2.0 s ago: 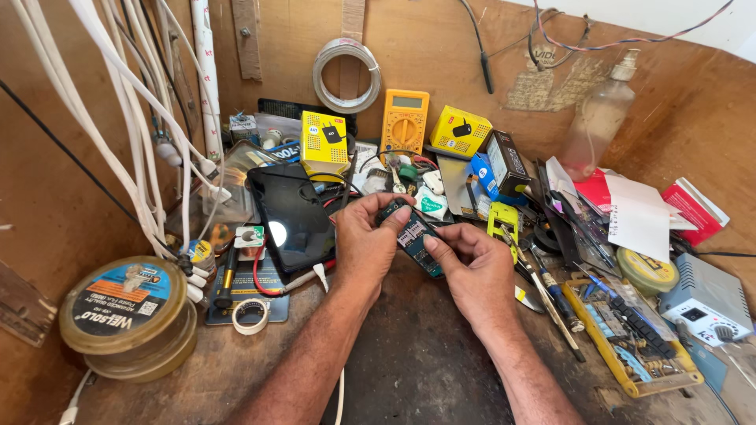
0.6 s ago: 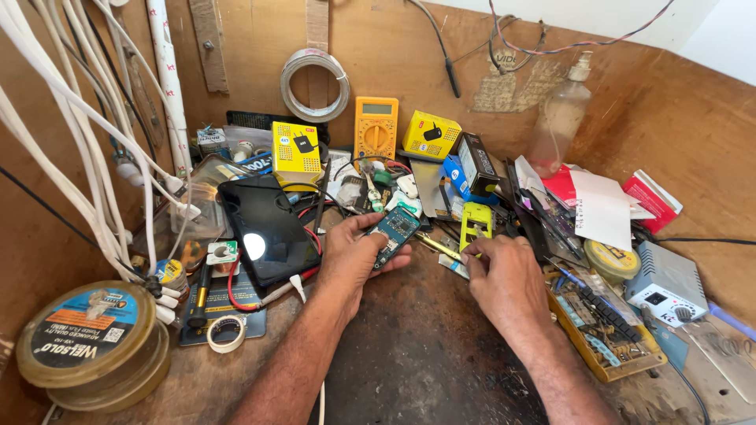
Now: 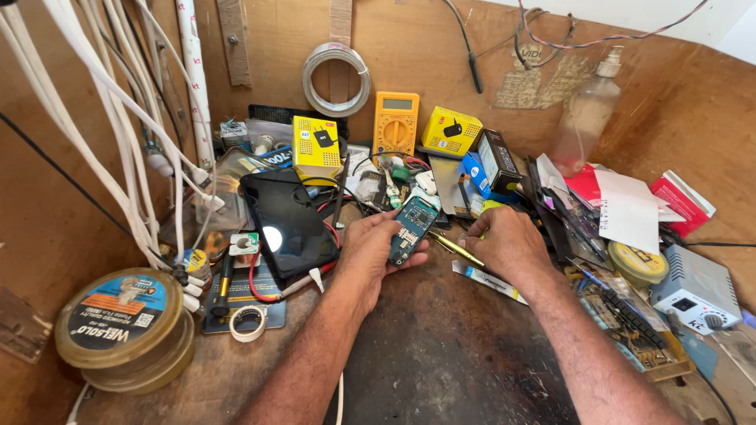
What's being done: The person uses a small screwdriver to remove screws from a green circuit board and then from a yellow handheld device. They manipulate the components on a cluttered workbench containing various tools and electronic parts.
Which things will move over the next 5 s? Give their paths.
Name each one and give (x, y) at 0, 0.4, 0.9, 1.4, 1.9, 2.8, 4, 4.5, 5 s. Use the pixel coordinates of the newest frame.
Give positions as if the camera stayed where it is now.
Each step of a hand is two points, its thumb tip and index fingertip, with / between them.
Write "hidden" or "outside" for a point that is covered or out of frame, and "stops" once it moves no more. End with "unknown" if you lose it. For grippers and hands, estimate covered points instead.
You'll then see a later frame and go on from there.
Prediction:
green circuit board: (410, 229) (408, 231) (405, 230) (396, 228) (402, 232) (390, 230) (392, 238) (388, 239) (395, 242)
small silver metal shield: hidden hidden (437, 219) (427, 234) (428, 232) (425, 237) (448, 231) (422, 234) (426, 237)
left hand: (396, 224)/(404, 213) (407, 236)/(409, 216) (410, 226)/(412, 217) (411, 231)/(403, 216) (414, 224)/(416, 222) (414, 231)/(403, 221) (401, 222)/(392, 216) (412, 231)/(401, 221) (421, 236)/(409, 226)
right hand: (461, 247)/(477, 239) (459, 238)/(475, 233) (443, 219)/(444, 217) (426, 252)/(418, 223) (440, 232)/(441, 220) (426, 254)/(432, 234) (454, 230)/(449, 220) (433, 247)/(433, 224) (438, 235)/(435, 221)

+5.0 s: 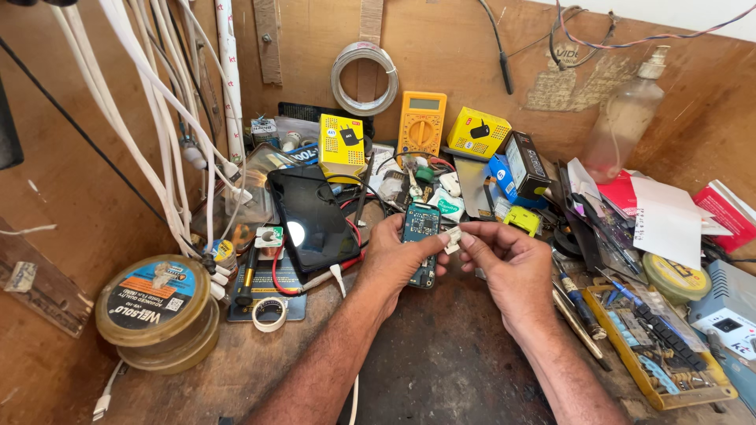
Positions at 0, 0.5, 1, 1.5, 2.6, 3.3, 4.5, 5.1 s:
green circuit board: (421, 243) (421, 248) (424, 248) (435, 218) (436, 223) stops
small silver metal shield: (452, 240) (448, 237) (451, 233) (494, 208) (432, 237) stops
left hand: (447, 238)/(435, 228) (443, 236)/(436, 229) (431, 223)/(434, 227) (421, 219)/(407, 207) (412, 234)/(424, 214) stops
right hand: (465, 238)/(462, 224) (447, 255)/(454, 225) (453, 251)/(456, 225) (491, 222)/(500, 202) (439, 254)/(440, 224) (436, 253)/(436, 233) stops

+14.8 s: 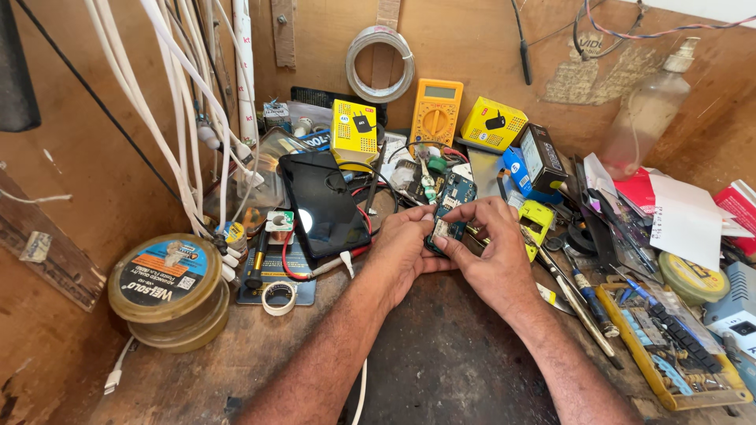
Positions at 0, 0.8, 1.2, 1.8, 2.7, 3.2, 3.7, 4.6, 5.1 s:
green circuit board: (450, 213) (448, 210) (441, 221) (428, 224) stops
small silver metal shield: (442, 229) (489, 216) (491, 212) (460, 228) (449, 231) stops
left hand: (430, 220)/(438, 206) (437, 207)/(444, 210) (442, 230)/(409, 192) (428, 226)/(416, 192) (425, 227)/(413, 193) (426, 223)/(414, 193) (426, 225)/(416, 194) (442, 231)/(417, 199) (446, 233)/(414, 208)
right hand: (439, 243)/(452, 222) (491, 219)/(491, 196) (496, 216)/(500, 194) (457, 247)/(463, 213) (451, 249)/(454, 219) (448, 248)/(447, 217) stops

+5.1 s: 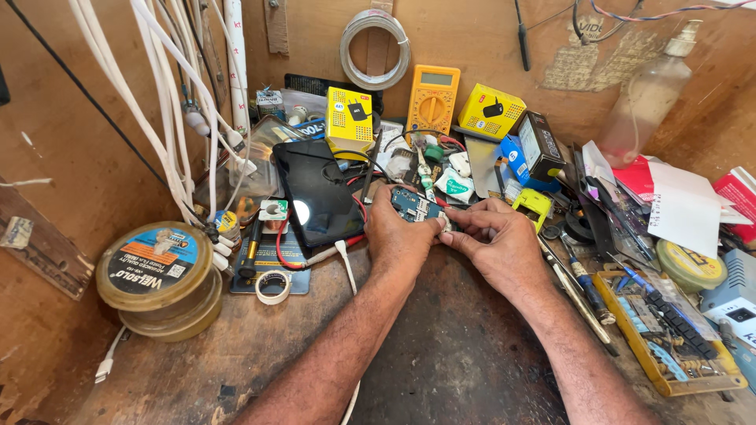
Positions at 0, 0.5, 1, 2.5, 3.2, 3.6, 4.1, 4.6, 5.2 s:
green circuit board: (421, 209) (425, 214) (430, 212) (456, 211) (460, 206) (462, 210) (454, 203) (453, 215) (454, 216)
small silver metal shield: (443, 221) (448, 221) (446, 218) (457, 229) (460, 226) (460, 230) (461, 217) (457, 228) (458, 230)
left hand: (443, 221)/(410, 195) (441, 218)/(407, 189) (443, 219)/(411, 192) (449, 203)/(451, 201) (458, 214)/(458, 214) (459, 219)/(457, 221) (456, 210)/(458, 216) (454, 221)/(438, 197) (453, 221)/(441, 200)
right hand: (443, 240)/(446, 210) (468, 221)/(469, 198) (451, 229)/(457, 194) (472, 219)/(473, 222) (476, 217)/(474, 217) (473, 217)/(472, 220) (493, 209)/(486, 213) (515, 237)/(518, 224) (531, 217)/(537, 212)

